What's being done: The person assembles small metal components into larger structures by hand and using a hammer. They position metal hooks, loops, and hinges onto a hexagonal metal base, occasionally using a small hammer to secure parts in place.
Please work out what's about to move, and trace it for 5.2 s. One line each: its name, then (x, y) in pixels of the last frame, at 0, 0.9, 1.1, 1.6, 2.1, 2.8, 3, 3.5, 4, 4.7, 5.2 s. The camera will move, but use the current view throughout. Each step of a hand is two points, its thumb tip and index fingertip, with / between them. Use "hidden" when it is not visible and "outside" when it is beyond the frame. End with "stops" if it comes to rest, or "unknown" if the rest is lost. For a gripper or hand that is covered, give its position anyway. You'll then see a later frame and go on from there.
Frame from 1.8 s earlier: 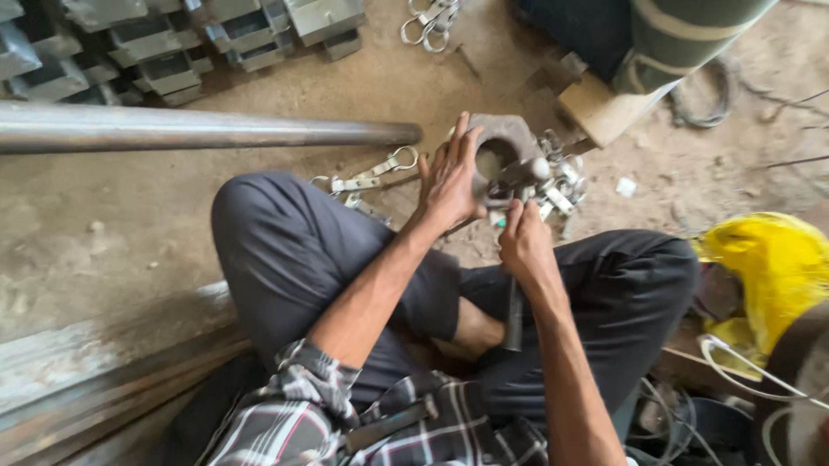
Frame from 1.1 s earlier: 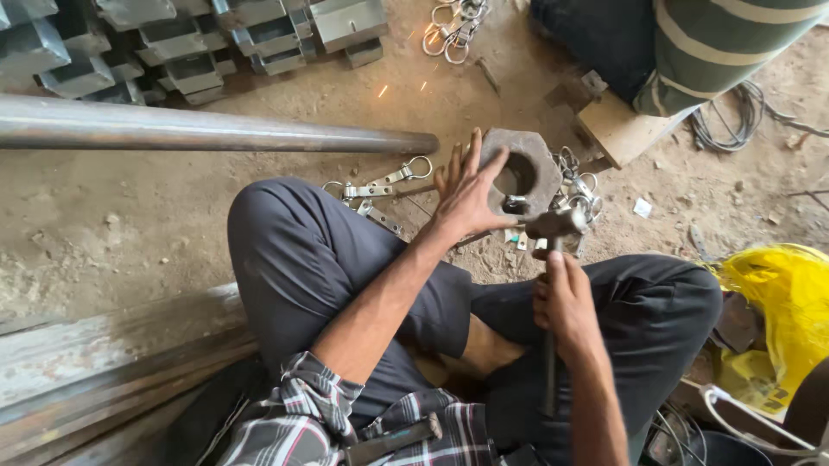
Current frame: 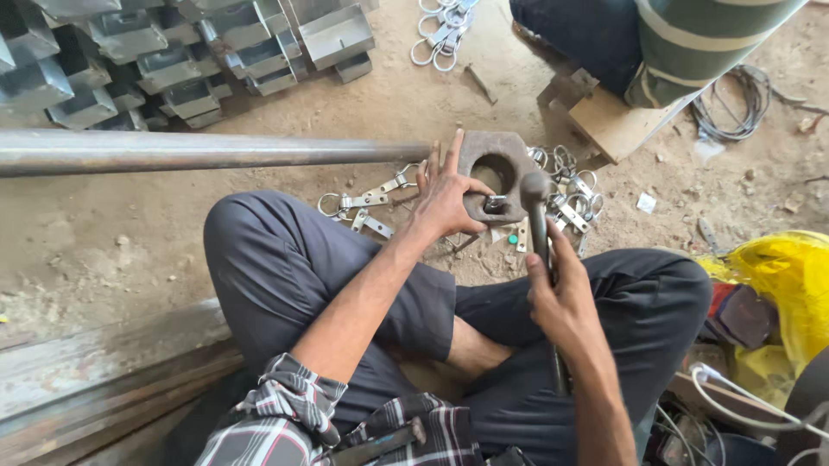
small steel hammer: (544, 252) (550, 237) (543, 239) (529, 254) (541, 233) (622, 208) (529, 243) (530, 246) (514, 261) (579, 292) (570, 287)
small bent metal bracket: (495, 203) (496, 204) (493, 201) (494, 202) (496, 201) (495, 203) (496, 206) (493, 200) (495, 192) (490, 187) (518, 158)
left hand: (480, 232)/(490, 195) (480, 234)/(487, 200) (478, 229)/(483, 198) (479, 229)/(486, 196) (479, 229)/(489, 195) (481, 233)/(487, 196) (480, 232)/(491, 197) (477, 229)/(490, 192) (473, 232)/(487, 192) (493, 199)/(493, 181) (508, 156)/(514, 143)
right hand: (529, 259)/(543, 221) (537, 245)/(566, 200) (537, 232)/(549, 198) (521, 241)/(514, 254) (536, 225)/(529, 244) (609, 228)/(579, 253) (524, 225)/(521, 239) (523, 232)/(516, 249) (509, 250)/(503, 268) (572, 273)/(561, 294) (566, 271)/(552, 289)

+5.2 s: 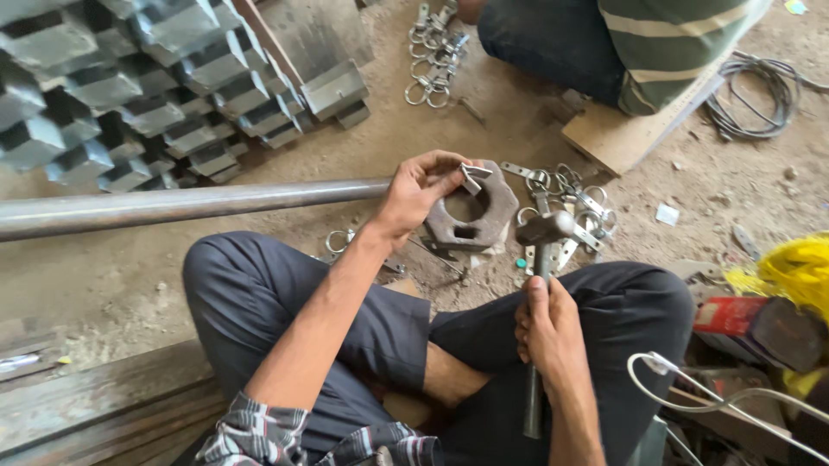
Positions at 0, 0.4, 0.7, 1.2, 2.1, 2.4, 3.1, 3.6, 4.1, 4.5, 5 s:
small steel hammer: (540, 295) (540, 299) (537, 296) (528, 291) (501, 280) (501, 282) (539, 283) (540, 295) (532, 262) (536, 119) (532, 140)
small bent metal bracket: (474, 176) (465, 196) (461, 238) (461, 239) (475, 245) (474, 246) (469, 239) (476, 164) (482, 160) stops
left hand: (462, 175)/(469, 163) (455, 202)/(464, 188) (465, 246)/(466, 233) (459, 253)/(460, 234) (453, 256)/(469, 238) (451, 256)/(468, 240) (464, 262)/(462, 241) (478, 162)/(473, 158) (468, 188)/(479, 154) stops
right hand: (534, 280)/(523, 299) (534, 282)/(522, 299) (530, 277)/(521, 299) (520, 279)/(511, 295) (493, 270)/(489, 284) (497, 270)/(491, 287) (536, 271)/(521, 283) (539, 279)/(521, 291) (532, 249)/(509, 257) (530, 126)/(524, 103) (514, 142)/(503, 127)

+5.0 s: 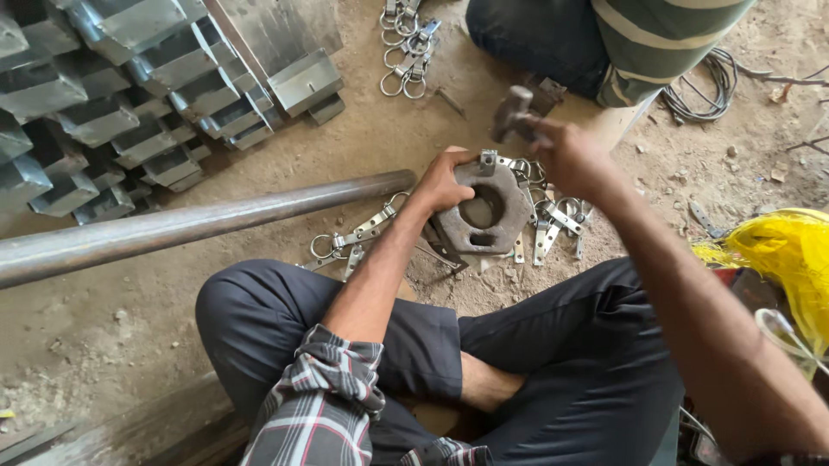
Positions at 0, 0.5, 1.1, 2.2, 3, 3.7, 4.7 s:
small steel hammer: (551, 142) (573, 116) (601, 88) (587, 141) (581, 167) (611, 117) (559, 197)
small bent metal bracket: (487, 160) (489, 167) (498, 167) (499, 179) (498, 178) (497, 176) hidden
left hand: (468, 190)/(479, 157) (471, 197)/(483, 163) (479, 197)/(488, 161) stops
right hand: (532, 145)/(518, 128) (566, 123)/(555, 90) (593, 92)/(592, 58) (579, 147)/(567, 113) (566, 167)/(554, 135) (595, 109)/(592, 95) (558, 201)/(544, 175)

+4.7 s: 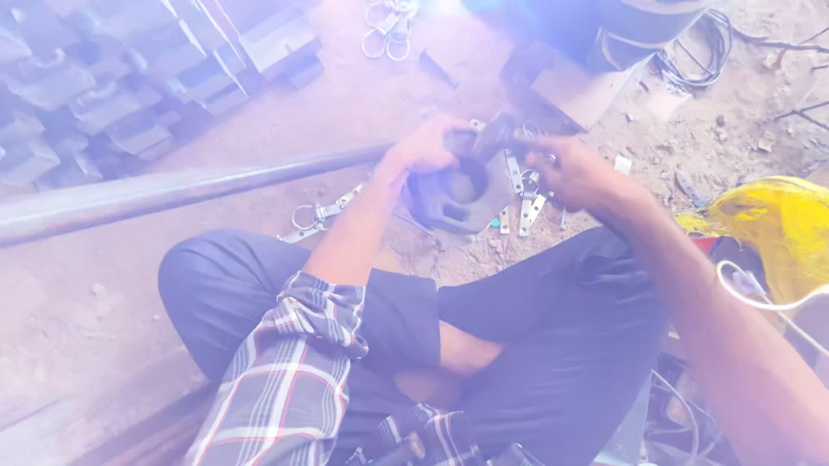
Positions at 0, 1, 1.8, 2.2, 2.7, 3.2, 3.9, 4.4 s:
small steel hammer: (544, 162) (557, 212) (538, 226) (531, 231) (529, 227) (531, 225) stops
small bent metal bracket: hidden (463, 130) (449, 114) (417, 112) (405, 117) (404, 114) (412, 124) (467, 184)
left hand: (451, 165)/(475, 132) (442, 158)/(457, 122) (414, 116)/(450, 110) (389, 116)/(414, 106) (378, 115)/(400, 104) (375, 112)/(403, 106) (431, 141)/(427, 105) (477, 206)/(485, 164)
right hand: (542, 166)/(529, 138) (553, 202)/(562, 169) (529, 213)/(539, 182) (524, 220)/(532, 190) (521, 213)/(530, 188) (521, 213)/(530, 186) (520, 210)/(529, 184) (515, 208)/(525, 181)

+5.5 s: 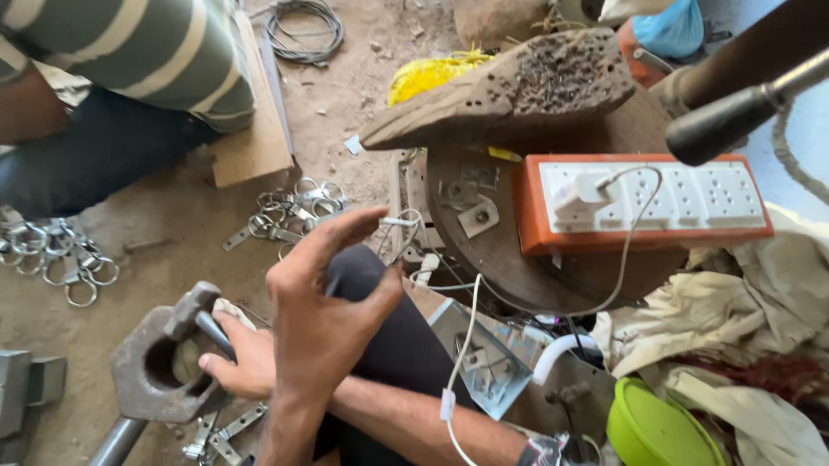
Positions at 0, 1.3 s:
small steel hammer: (223, 342) (178, 389)
left hand: (398, 268)/(381, 206) (113, 393)/(93, 369)
right hand: (205, 360)/(219, 311) (198, 415)/(185, 369)

